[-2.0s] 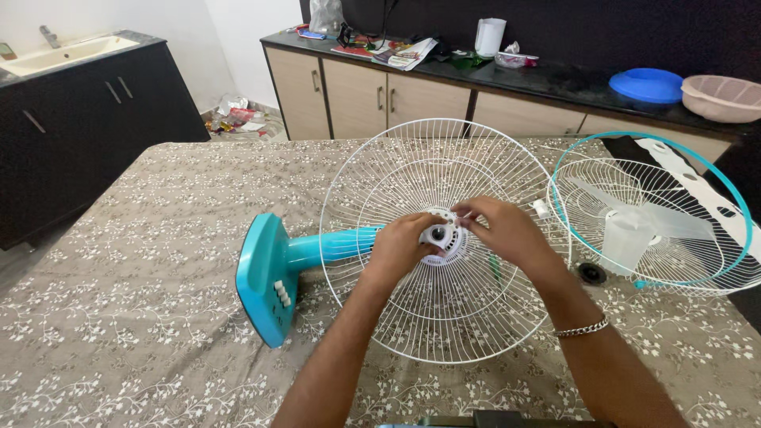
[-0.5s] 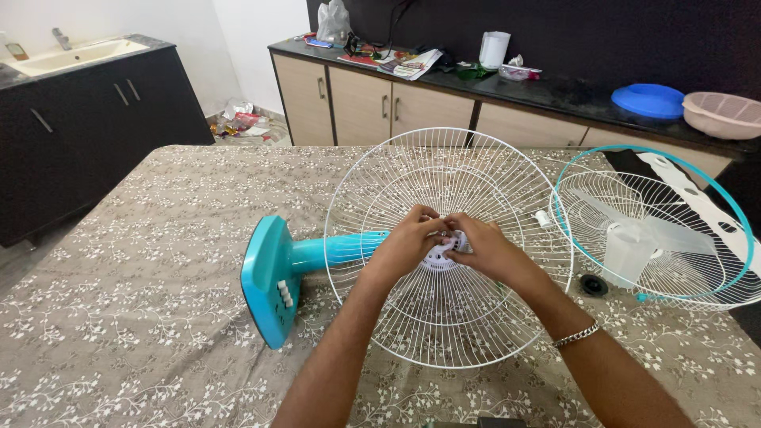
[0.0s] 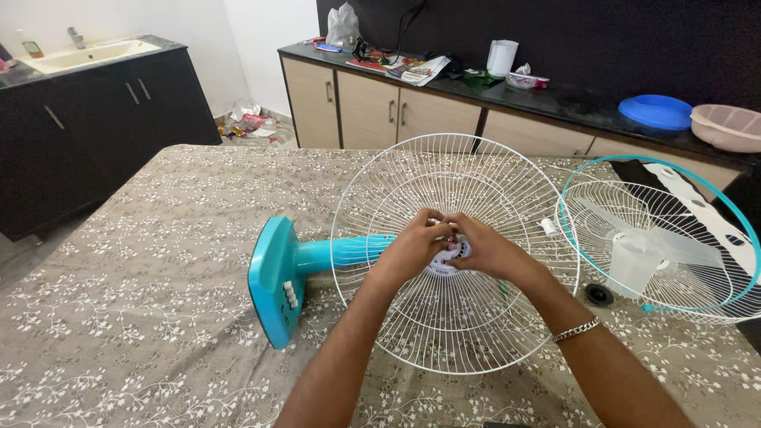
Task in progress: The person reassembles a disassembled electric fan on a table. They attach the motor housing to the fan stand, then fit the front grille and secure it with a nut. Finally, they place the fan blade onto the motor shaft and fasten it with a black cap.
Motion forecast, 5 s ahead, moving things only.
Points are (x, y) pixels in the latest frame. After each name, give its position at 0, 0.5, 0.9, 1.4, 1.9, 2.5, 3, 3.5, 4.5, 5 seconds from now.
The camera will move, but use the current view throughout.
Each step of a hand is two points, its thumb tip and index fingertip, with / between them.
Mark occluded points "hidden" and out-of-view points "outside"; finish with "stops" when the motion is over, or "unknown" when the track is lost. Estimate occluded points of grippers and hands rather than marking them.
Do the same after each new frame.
right hand: (449, 266)/(443, 221) (447, 272)/(445, 222) (451, 276)/(446, 229) (454, 267)/(453, 235) (453, 267)/(455, 232) (456, 268)/(452, 234) (453, 266)/(456, 235) (448, 274)/(456, 229) (508, 230)/(563, 190) (464, 269)/(457, 229)

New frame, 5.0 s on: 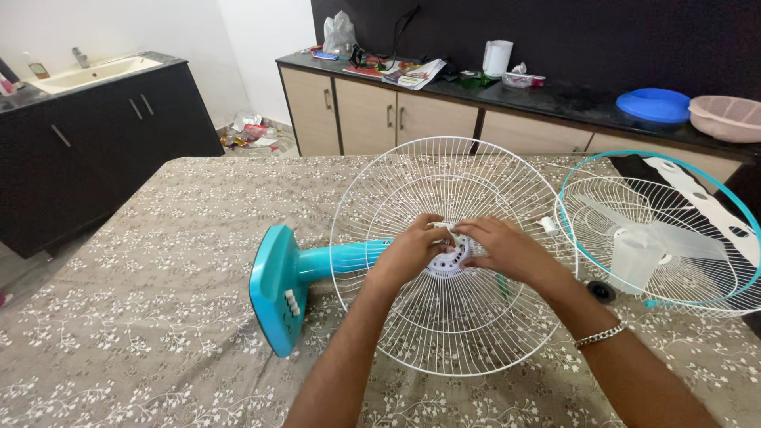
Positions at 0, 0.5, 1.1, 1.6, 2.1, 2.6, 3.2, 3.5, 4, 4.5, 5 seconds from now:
right hand: (463, 270)/(454, 230) (453, 272)/(465, 248) (444, 262)/(448, 229) (445, 266)/(447, 238) (443, 268)/(452, 241) (443, 267)/(448, 238) (439, 269)/(454, 241) (442, 267)/(453, 241) (439, 272)/(455, 245) (450, 274)/(462, 239) (447, 270)/(453, 236)

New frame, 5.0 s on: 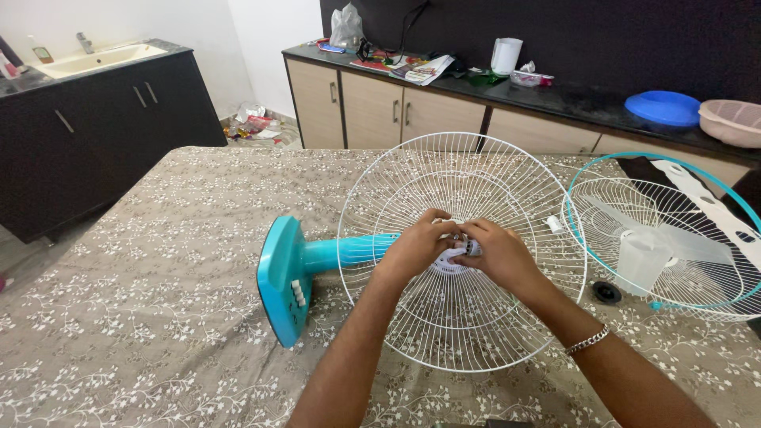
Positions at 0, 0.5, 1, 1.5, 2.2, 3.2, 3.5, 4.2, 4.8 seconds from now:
left hand: (457, 244)/(458, 232) (458, 244)/(461, 233) (456, 244)/(459, 232) (455, 243)/(457, 235) (457, 243)/(456, 237) (455, 244)/(453, 236) (456, 242)/(455, 234) (451, 281)/(455, 216) (451, 284)/(450, 215)
right hand: (453, 265)/(459, 231) (449, 263)/(460, 229) (453, 260)/(458, 232) (453, 269)/(470, 240) (446, 269)/(466, 224) (450, 267)/(463, 238) (454, 267)/(476, 221) (526, 234)/(572, 197) (519, 237)/(554, 199)

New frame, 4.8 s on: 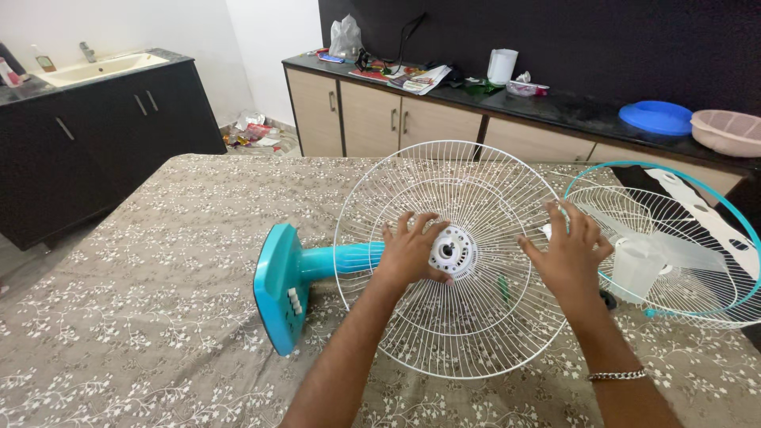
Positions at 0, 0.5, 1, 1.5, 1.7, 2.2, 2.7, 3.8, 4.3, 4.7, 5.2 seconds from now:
right hand: (515, 244)/(549, 207) (448, 270)/(442, 234) (450, 267)/(447, 236) (448, 264)/(449, 237) (446, 265)/(446, 237) (446, 263)/(453, 238) (438, 261)/(455, 237) (445, 262)/(444, 234) (439, 261)/(467, 251) (450, 264)/(449, 239) (442, 258)/(450, 218)

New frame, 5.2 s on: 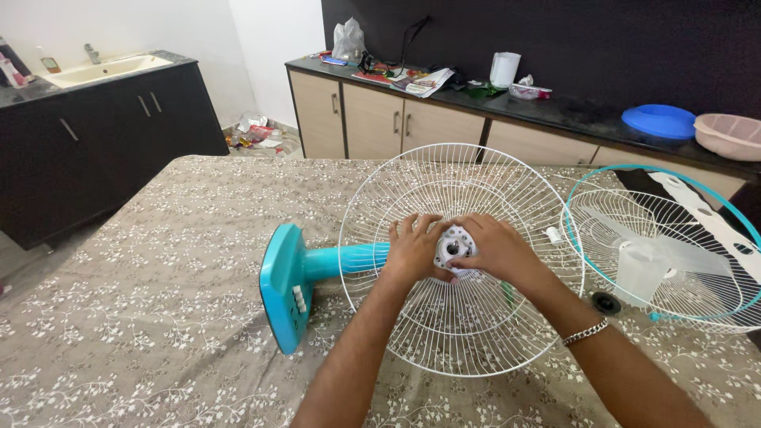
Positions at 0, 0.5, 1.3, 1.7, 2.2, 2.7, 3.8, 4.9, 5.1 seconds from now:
right hand: (447, 261)/(455, 221) (449, 278)/(452, 230) (443, 268)/(455, 228) (448, 266)/(457, 233) (454, 263)/(475, 247) (448, 268)/(460, 241) (448, 265)/(471, 261) (444, 260)/(467, 243) (462, 273)/(449, 235)

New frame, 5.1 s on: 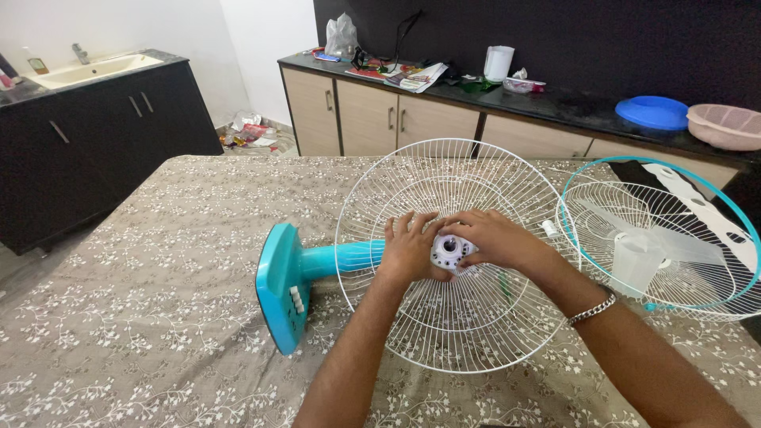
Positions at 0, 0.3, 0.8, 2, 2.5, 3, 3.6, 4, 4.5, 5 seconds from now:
right hand: (458, 267)/(444, 231) (459, 269)/(444, 236) (437, 259)/(449, 231) (465, 255)/(449, 229) (438, 259)/(461, 248) (462, 259)/(451, 232) (441, 260)/(461, 237) (446, 261)/(464, 240) (468, 250)/(446, 238) (464, 255)/(443, 230)

